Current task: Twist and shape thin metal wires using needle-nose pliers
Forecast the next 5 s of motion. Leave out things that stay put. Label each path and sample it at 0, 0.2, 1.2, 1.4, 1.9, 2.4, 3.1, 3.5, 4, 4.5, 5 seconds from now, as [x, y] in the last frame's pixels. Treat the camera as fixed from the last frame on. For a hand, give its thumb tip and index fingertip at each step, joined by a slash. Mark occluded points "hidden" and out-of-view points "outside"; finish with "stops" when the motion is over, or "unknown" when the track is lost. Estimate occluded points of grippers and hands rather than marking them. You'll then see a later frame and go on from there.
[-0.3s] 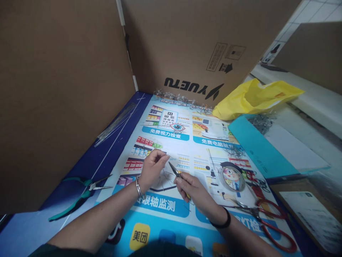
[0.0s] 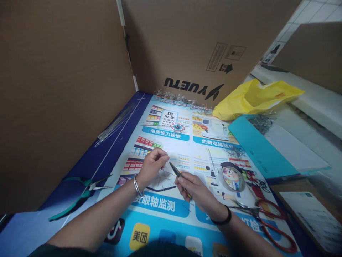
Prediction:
left hand: [169, 157]/[166, 158] [170, 157]/[166, 159] [170, 158]/[166, 160] [170, 158]/[166, 160] [170, 158]/[166, 159] [169, 158]/[165, 160] [169, 158]/[165, 160] [169, 158]/[165, 160] [170, 159]/[166, 161] [170, 159]/[166, 161] [170, 163]/[169, 167]
right hand: [178, 177]/[177, 185] [178, 178]/[177, 186] [178, 180]/[177, 187] [177, 180]/[178, 187] [177, 180]/[178, 187] [176, 180]/[179, 187] [177, 180]/[180, 187] [177, 180]/[179, 187] [178, 180]/[177, 188] [178, 180]/[181, 189] [177, 181]/[184, 188]

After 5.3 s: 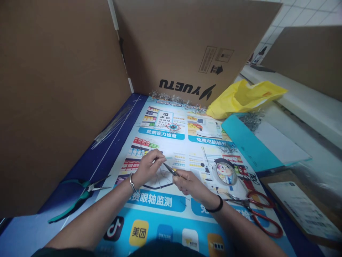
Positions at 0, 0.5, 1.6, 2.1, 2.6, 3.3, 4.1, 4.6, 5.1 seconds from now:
left hand: [165, 159]/[164, 163] [164, 158]/[162, 161] [161, 154]/[159, 157] [163, 156]/[160, 159] [166, 160]/[163, 163] [167, 162]/[165, 166] [164, 158]/[161, 161] stops
right hand: [174, 177]/[179, 184] [174, 179]/[180, 186] [172, 179]/[178, 185] [174, 176]/[175, 172] [175, 177]/[178, 173] [175, 178]/[177, 174] [175, 178]/[178, 173] [178, 173]/[179, 167] [177, 174]/[180, 168]

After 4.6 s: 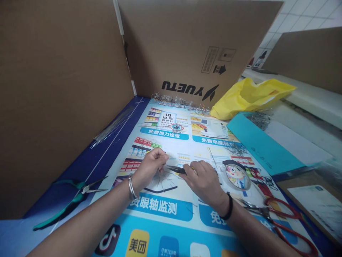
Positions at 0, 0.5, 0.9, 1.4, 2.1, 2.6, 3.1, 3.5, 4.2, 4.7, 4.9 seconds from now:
yellow-handled needle-nose pliers: [182, 171] [182, 170] [182, 171] [180, 173] [180, 174] [179, 175] [179, 177] [179, 177] [181, 176] [186, 169] [185, 170]
thin bent metal wire: [166, 164] [166, 165] [166, 166] [165, 168] [165, 168] [166, 170] [166, 171] [168, 173] [169, 171] [172, 163] [172, 164]
left hand: [170, 155]/[164, 159] [170, 156]/[164, 160] [171, 157]/[165, 161] [171, 159]/[166, 163] [171, 159]/[166, 162] [170, 161]/[166, 164] [171, 165]/[169, 170] [170, 168]/[170, 174] [169, 165]/[169, 169] [169, 162]/[170, 165] [169, 161]/[171, 163]
right hand: [182, 175]/[184, 168] [182, 175]/[184, 168] [183, 175]/[184, 169] [183, 176]/[183, 170] [184, 176]/[183, 171] [182, 178]/[183, 172] [180, 182]/[181, 176] [180, 184]/[181, 179] [181, 182]/[181, 176] [184, 174]/[185, 170] [183, 174]/[184, 172]

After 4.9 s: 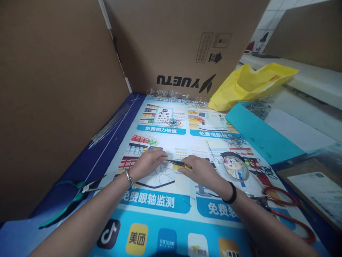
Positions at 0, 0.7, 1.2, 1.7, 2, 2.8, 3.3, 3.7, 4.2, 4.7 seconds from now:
yellow-handled needle-nose pliers: [182, 164] [182, 160] [185, 160] [192, 153] [194, 153] [187, 157] [184, 160] [184, 161] stops
thin bent metal wire: [168, 159] [168, 152] [171, 153] [178, 147] stops
thin bent metal wire: hidden hidden hidden hidden hidden [154, 171] [154, 171] [154, 171] [155, 171] [159, 160]
left hand: [166, 157]/[168, 159] [166, 154]/[164, 157] [169, 151]/[167, 156] [154, 147]/[156, 147] [143, 140]/[144, 139] [153, 162]/[150, 161] [153, 161]/[150, 163] [147, 164]/[148, 167] [149, 162]/[151, 165] [155, 156]/[154, 159]
right hand: [180, 169]/[182, 166] [181, 164]/[181, 165] [183, 163]/[185, 165] [193, 156]/[197, 157] [195, 156]/[198, 155] [187, 161]/[188, 156] [185, 164]/[184, 159] [184, 165]/[184, 159] [183, 166]/[183, 160] [183, 167]/[181, 161]

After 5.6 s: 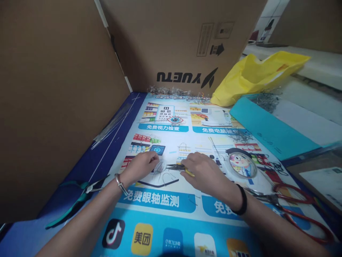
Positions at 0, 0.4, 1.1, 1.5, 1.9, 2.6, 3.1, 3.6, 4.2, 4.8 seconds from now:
yellow-handled needle-nose pliers: [181, 167] [177, 163] [174, 160] [174, 161] [175, 161] [173, 162] [173, 163] [173, 164] [176, 164] [176, 162]
thin bent metal wire: [162, 164] [161, 161] [162, 158] [163, 159] [160, 157] [159, 160] stops
left hand: [158, 160]/[158, 164] [156, 164]/[156, 168] [158, 160]/[161, 162] [159, 158]/[162, 162] [158, 151]/[157, 158] [157, 152]/[157, 158] [158, 153]/[157, 158] [158, 153]/[158, 159] [160, 154]/[159, 161] [161, 155]/[163, 157]
right hand: [184, 172]/[183, 167] [179, 167]/[182, 166] [178, 163]/[180, 163] [178, 163]/[179, 162] [178, 165]/[178, 158] [182, 162]/[177, 158] [182, 164]/[176, 159] [182, 164]/[177, 159] [178, 167]/[179, 163] [178, 167]/[179, 162]

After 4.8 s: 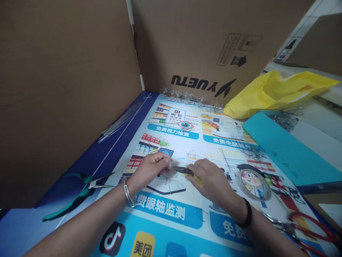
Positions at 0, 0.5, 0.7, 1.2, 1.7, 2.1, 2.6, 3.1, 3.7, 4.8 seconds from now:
yellow-handled needle-nose pliers: [185, 170] [181, 173] [179, 174] [178, 175] [179, 176] [178, 176] [181, 176] [186, 172] [201, 156] [188, 168]
thin bent metal wire: [170, 166] [168, 169] [168, 170] [168, 172] [168, 173] [168, 173] [171, 172] [173, 167] [184, 167] hidden
left hand: [172, 160]/[174, 163] [172, 159]/[168, 164] [173, 160]/[169, 166] [173, 162]/[170, 167] [174, 163]/[171, 170] [174, 163]/[171, 169] [174, 162]/[172, 168] [171, 161]/[173, 166] [181, 169]/[179, 167] [177, 172]/[177, 174]
right hand: [188, 175]/[189, 170] [191, 175]/[184, 169] [190, 176]/[183, 170] [190, 177]/[183, 171] [189, 177]/[183, 171] [189, 177]/[183, 172] [188, 179]/[185, 174] [189, 176]/[187, 171] [198, 161]/[198, 156] [189, 175]/[187, 171]

